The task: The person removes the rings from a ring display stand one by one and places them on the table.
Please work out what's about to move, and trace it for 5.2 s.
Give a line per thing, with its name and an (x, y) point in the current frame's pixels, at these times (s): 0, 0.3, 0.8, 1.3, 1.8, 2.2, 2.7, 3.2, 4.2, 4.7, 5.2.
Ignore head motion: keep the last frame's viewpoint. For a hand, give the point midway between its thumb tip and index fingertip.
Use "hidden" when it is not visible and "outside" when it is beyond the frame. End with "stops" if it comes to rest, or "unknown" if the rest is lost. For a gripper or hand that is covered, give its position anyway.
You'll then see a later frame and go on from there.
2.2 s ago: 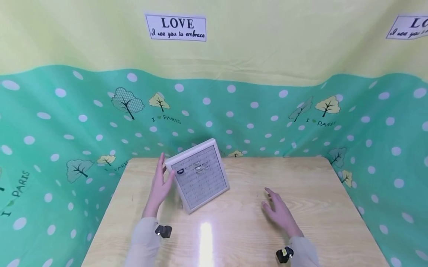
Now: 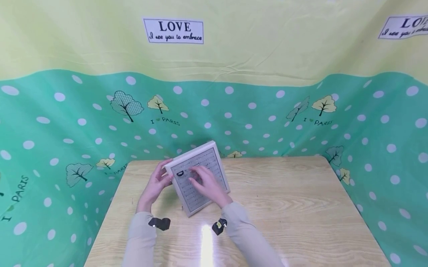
black ring: (180, 174) (180, 174) (180, 175) (180, 174) (180, 175) (181, 176) (183, 180) (198, 176) (226, 178) (235, 180) (242, 181)
right hand: (186, 176) (179, 175) (176, 177) (176, 177) (177, 178) (178, 180) (180, 185) (195, 181) (225, 183) (233, 183) (241, 185)

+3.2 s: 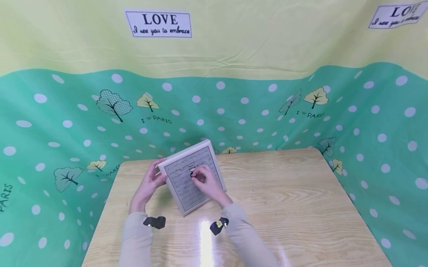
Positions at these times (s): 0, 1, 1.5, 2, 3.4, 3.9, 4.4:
black ring: (192, 174) (221, 176) (230, 176) (238, 178) (243, 180) hidden hidden
right hand: (189, 180) (220, 180) (228, 180) (236, 181) (242, 182) (237, 175) (222, 173)

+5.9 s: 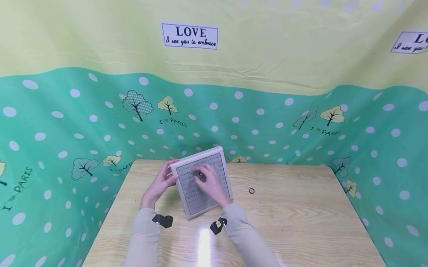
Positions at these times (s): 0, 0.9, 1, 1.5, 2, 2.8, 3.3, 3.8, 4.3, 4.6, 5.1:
thin silver ring: (192, 173) (192, 173) (192, 173) (192, 177) (198, 178) (207, 176) (217, 178) (227, 181) (237, 184) (241, 184) (247, 189)
right hand: (191, 175) (189, 174) (189, 174) (190, 178) (195, 179) (207, 179) (216, 180) (226, 182) (236, 185) (241, 187) (246, 192)

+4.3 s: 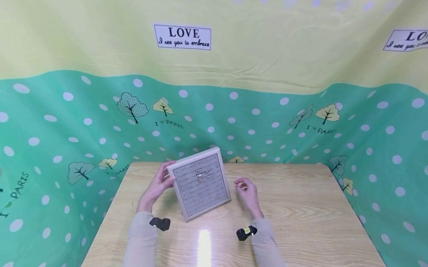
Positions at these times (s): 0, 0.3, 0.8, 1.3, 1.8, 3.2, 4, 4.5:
thin silver ring: (234, 184) (239, 184) (244, 189) (253, 191) (256, 191) (256, 192) hidden hidden
right hand: (234, 186) (238, 187) (244, 192) (253, 193) (255, 193) (256, 194) (253, 191) (241, 185)

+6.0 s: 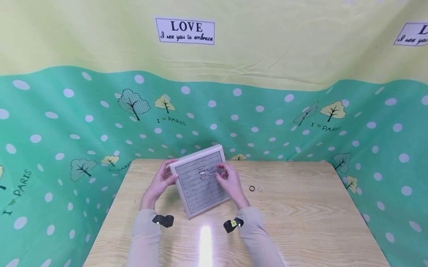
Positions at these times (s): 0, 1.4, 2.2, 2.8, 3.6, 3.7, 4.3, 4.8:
thin metal ring: (201, 168) (200, 168) (200, 171) (202, 171) (210, 173) (212, 173) (218, 175) (226, 179)
right hand: (214, 172) (197, 170) (198, 173) (201, 172) (209, 175) (210, 175) (217, 177) (225, 180)

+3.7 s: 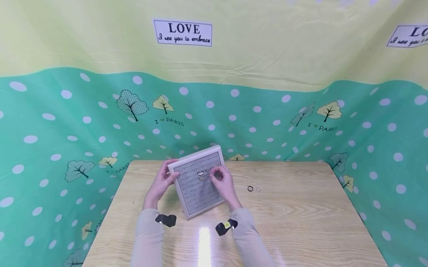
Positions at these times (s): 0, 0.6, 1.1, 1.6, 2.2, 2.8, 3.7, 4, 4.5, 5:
thin metal ring: (210, 174) (216, 175) (224, 179) (231, 183) (239, 188) (252, 190) (261, 190) stops
right hand: (208, 175) (215, 177) (223, 180) (230, 184) (238, 190) (250, 192) (261, 193) stops

